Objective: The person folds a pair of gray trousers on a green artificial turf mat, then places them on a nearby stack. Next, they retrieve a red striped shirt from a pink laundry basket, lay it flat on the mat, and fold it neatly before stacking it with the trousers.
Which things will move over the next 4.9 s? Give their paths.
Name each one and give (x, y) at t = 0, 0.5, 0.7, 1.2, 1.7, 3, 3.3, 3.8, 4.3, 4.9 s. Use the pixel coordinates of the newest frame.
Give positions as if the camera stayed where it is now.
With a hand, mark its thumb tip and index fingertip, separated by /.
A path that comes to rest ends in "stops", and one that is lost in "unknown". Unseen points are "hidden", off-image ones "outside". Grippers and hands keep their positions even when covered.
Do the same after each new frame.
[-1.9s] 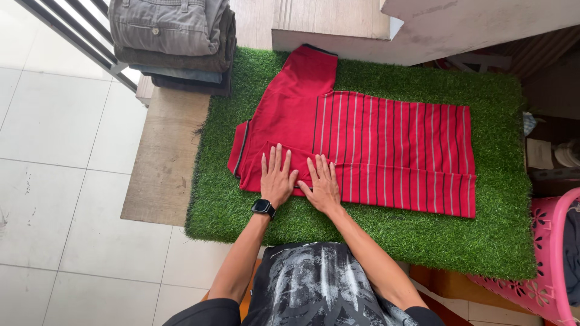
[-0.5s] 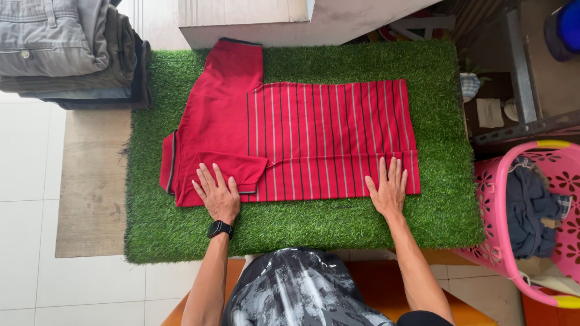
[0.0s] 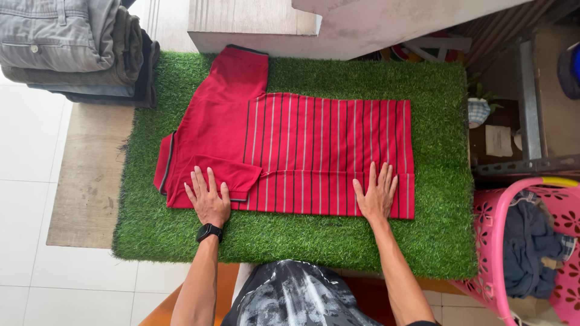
red striped polo shirt: (285, 154) (285, 154) (285, 154) (285, 154) (290, 152) (284, 143) (287, 150) (291, 163) (290, 169) (289, 171)
left hand: (224, 184)/(208, 168) (223, 182)/(207, 166) (222, 175)/(208, 162) (220, 108)/(206, 95) (224, 79)/(209, 66) (197, 91)/(198, 89) (192, 110)/(188, 111) (193, 149)/(192, 146) (203, 168)/(195, 165) (201, 175)/(192, 172)
right hand: (355, 180)/(376, 161) (354, 177)/(374, 159) (360, 173)/(375, 160) (375, 123)/(383, 111) (375, 109)/(384, 90) (390, 120)/(392, 116) (392, 129)/(394, 124) (392, 157)/(395, 153) (392, 169)/(392, 164) (393, 175)/(395, 170)

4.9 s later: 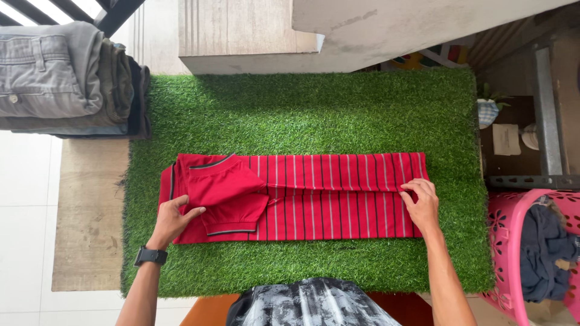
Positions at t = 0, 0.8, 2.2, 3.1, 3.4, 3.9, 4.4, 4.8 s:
left hand: (204, 209)/(193, 206) (268, 187)/(252, 168) (221, 183)/(215, 172) (183, 158)/(172, 148) (203, 187)/(189, 182) (207, 197)/(204, 178) (206, 204)/(206, 176) (205, 205)/(205, 175)
right hand: (401, 193)/(404, 188) (317, 175)/(327, 151) (256, 179)/(258, 164) (249, 179)/(255, 171) (252, 180)/(258, 175) (256, 187)/(262, 170) (263, 191)/(259, 181) (261, 193)/(256, 179)

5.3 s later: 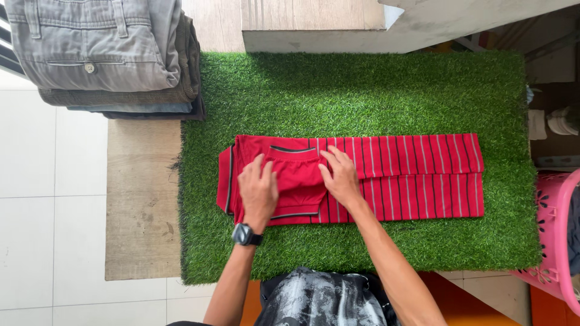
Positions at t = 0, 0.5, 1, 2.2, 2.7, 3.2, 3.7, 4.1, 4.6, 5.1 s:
left hand: (274, 173)/(268, 160) (292, 169)/(275, 146) (280, 154)/(257, 133) (273, 179)/(256, 164) (325, 188)/(303, 176) (334, 188)/(315, 175) (336, 194)/(320, 181) (392, 206)/(385, 192) (472, 197)/(472, 184) (477, 192)/(475, 173)
right hand: (320, 167)/(323, 152) (298, 176)/(307, 149) (325, 165)/(339, 138) (458, 169)/(477, 157) (467, 168)/(478, 166) (470, 167)/(478, 168) (472, 166)/(477, 168) (477, 167)/(481, 170) (491, 170)/(492, 173) (490, 172)/(491, 170)

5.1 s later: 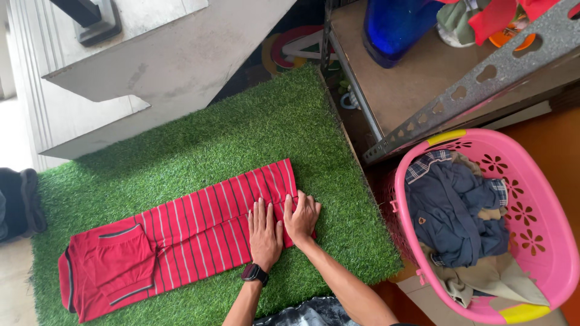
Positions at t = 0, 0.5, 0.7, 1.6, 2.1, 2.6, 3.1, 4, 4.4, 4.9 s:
red striped polo shirt: (185, 241) (185, 241) (185, 241) (182, 240) (183, 241) (182, 241) (174, 245) (153, 251) stops
left hand: (279, 221)/(269, 203) (282, 220)/(268, 200) (280, 221)/(268, 202) (286, 221)/(277, 200) (287, 221)/(277, 200) (287, 221)/(277, 200) (263, 207)/(259, 197) (236, 213)/(237, 206) (236, 213)/(233, 207) (237, 214)/(226, 211)
right hand: (288, 196)/(296, 192) (289, 196)/(296, 192) (288, 196)/(295, 192) (290, 196)/(298, 190) (289, 195)/(298, 190) (288, 197)/(297, 185) (270, 205)/(275, 184) (245, 240)/(247, 216) (258, 228)/(261, 212) (254, 230)/(261, 208)

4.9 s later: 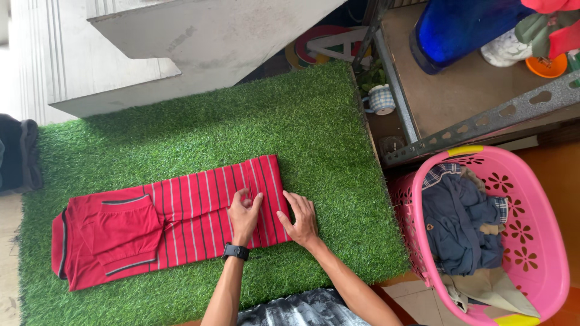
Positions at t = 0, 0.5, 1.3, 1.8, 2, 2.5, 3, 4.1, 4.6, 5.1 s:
red striped polo shirt: (172, 221) (172, 221) (172, 221) (172, 221) (172, 221) (171, 223) (172, 223) (139, 231) (143, 229) (138, 230)
left hand: (260, 195)/(247, 191) (264, 199)/(250, 186) (266, 205)/(258, 188) (264, 206)/(257, 189) (264, 206)/(257, 189) (263, 207)/(257, 190) (259, 206)/(253, 193) (221, 211)/(229, 205) (218, 207)/(215, 204) (222, 196)/(217, 176)
right hand: (278, 212)/(286, 191) (278, 211)/(285, 191) (280, 210)/(286, 191) (281, 207)/(287, 189) (281, 207)/(288, 189) (281, 206)/(288, 189) (275, 205)/(283, 187) (243, 230)/(245, 214) (246, 228)/(250, 213) (215, 249)/(217, 221)

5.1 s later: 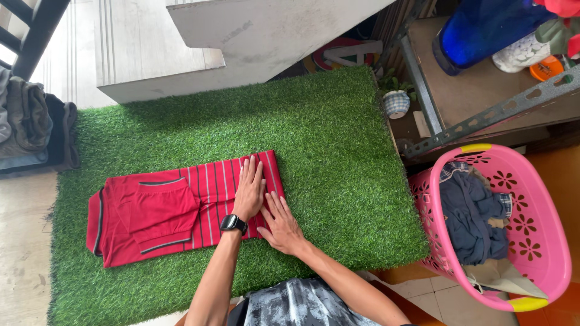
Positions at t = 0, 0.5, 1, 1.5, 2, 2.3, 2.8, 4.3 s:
left hand: (263, 180)/(259, 161) (250, 162)/(240, 154) (251, 160)/(248, 149) (250, 155)/(252, 145) (255, 152)/(253, 141) (265, 165)/(256, 149) (283, 174)/(277, 154) (262, 226)/(259, 207)
right hand: (258, 229)/(260, 201) (272, 225)/(275, 200) (266, 231)/(268, 205) (265, 233)/(267, 209) (266, 237)/(263, 215) (269, 237)/(266, 224) (282, 216)/(287, 204) (278, 205)/(283, 191)

